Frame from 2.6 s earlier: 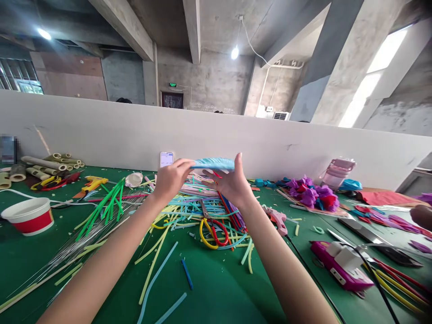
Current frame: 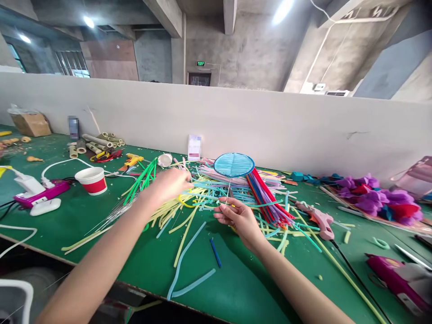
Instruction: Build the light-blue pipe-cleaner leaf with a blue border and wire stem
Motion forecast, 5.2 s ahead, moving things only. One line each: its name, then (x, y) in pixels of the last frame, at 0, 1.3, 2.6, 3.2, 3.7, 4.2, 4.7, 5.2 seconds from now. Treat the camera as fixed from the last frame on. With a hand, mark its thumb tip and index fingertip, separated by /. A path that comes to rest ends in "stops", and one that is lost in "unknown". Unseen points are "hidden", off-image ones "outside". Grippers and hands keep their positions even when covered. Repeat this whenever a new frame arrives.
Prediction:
light-blue pipe-cleaner leaf with wire stem: (234, 165) (240, 156) (273, 139) (295, 143) (300, 146) (273, 123) (194, 150) (201, 152)
thin wooden stick: hidden (164, 150) (232, 223) (236, 208) (207, 186) hidden hidden hidden
left hand: (191, 188)/(187, 187) (168, 145)/(167, 147) (244, 188)/(240, 193) (242, 204)/(238, 206) (218, 180)/(215, 183) (212, 177)/(204, 174) (216, 175)/(217, 171) (218, 177)/(220, 181)
right hand: (220, 205)/(219, 201) (220, 206)/(218, 201) (247, 184)/(242, 178) (257, 180)/(255, 173) (258, 181)/(258, 173) (240, 190)/(239, 180) (212, 213)/(211, 210) (211, 216)/(208, 227)

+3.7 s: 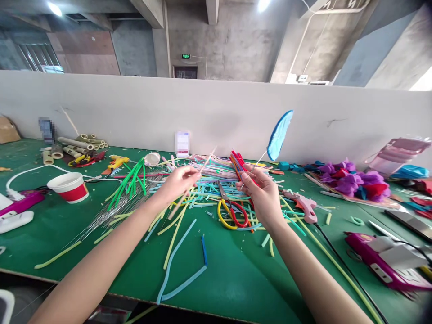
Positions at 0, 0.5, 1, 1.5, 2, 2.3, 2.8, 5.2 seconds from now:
light-blue pipe-cleaner leaf with wire stem: (280, 135) (253, 113) (177, 147) (184, 148) (212, 163) (218, 174) (219, 173) (192, 193)
left hand: (204, 176)/(201, 179) (197, 173)/(190, 171) (201, 171)/(203, 167) (203, 173)/(205, 177) (209, 182)/(202, 194) (212, 188)/(201, 199) (211, 186)/(202, 195) (197, 181)/(213, 180)
right hand: (243, 174)/(243, 165) (225, 184)/(225, 174) (200, 210)/(199, 207) (199, 213)/(197, 224) (228, 184)/(227, 183) (233, 183)/(230, 182) (231, 184)/(229, 181) (216, 191)/(218, 200)

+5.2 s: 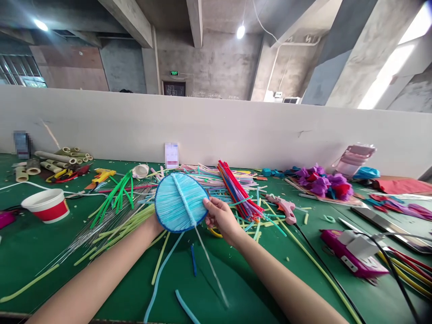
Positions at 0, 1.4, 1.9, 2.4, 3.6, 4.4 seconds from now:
light-blue pipe-cleaner leaf with wire stem: (181, 202) (188, 186) (194, 197) (191, 192) (195, 206) (195, 207)
pink glue gun: (285, 208) (281, 204) (280, 204) (297, 180) (217, 207) (216, 207)
left hand: (186, 190)/(201, 188) (178, 191)/(180, 180) (171, 182)/(188, 187) (180, 195)/(184, 188) (184, 196)/(193, 197) (184, 197)/(194, 198)
right hand: (204, 199)/(206, 208) (277, 192)/(282, 199) (273, 207)/(285, 214) (282, 183)/(294, 188) (220, 215)/(223, 211) (221, 214)/(227, 218)

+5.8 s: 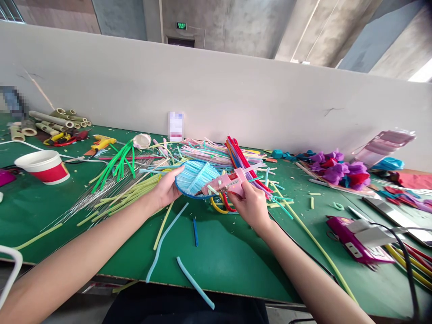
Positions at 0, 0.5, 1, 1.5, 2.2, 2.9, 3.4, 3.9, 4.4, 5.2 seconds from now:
light-blue pipe-cleaner leaf with wire stem: (198, 179) (196, 176) (195, 175) (192, 171) stops
pink glue gun: (229, 183) (230, 182) (232, 179) (235, 178) (230, 181) (231, 179) (235, 177) (237, 177) (239, 176) (241, 175)
left hand: (186, 167)/(195, 168) (184, 165)/(193, 165) (182, 164)/(192, 164) (178, 161)/(187, 160) (181, 163)/(192, 164) (180, 162)/(190, 163) (180, 162)/(190, 162) stops
right hand: (231, 189)/(238, 196) (233, 188)/(240, 196) (233, 187)/(243, 194) (236, 186)/(246, 194) (232, 188)/(242, 196) (232, 187)/(242, 194) (235, 188)/(245, 195) (238, 187)/(250, 195) (239, 186)/(250, 194) (242, 184)/(254, 192)

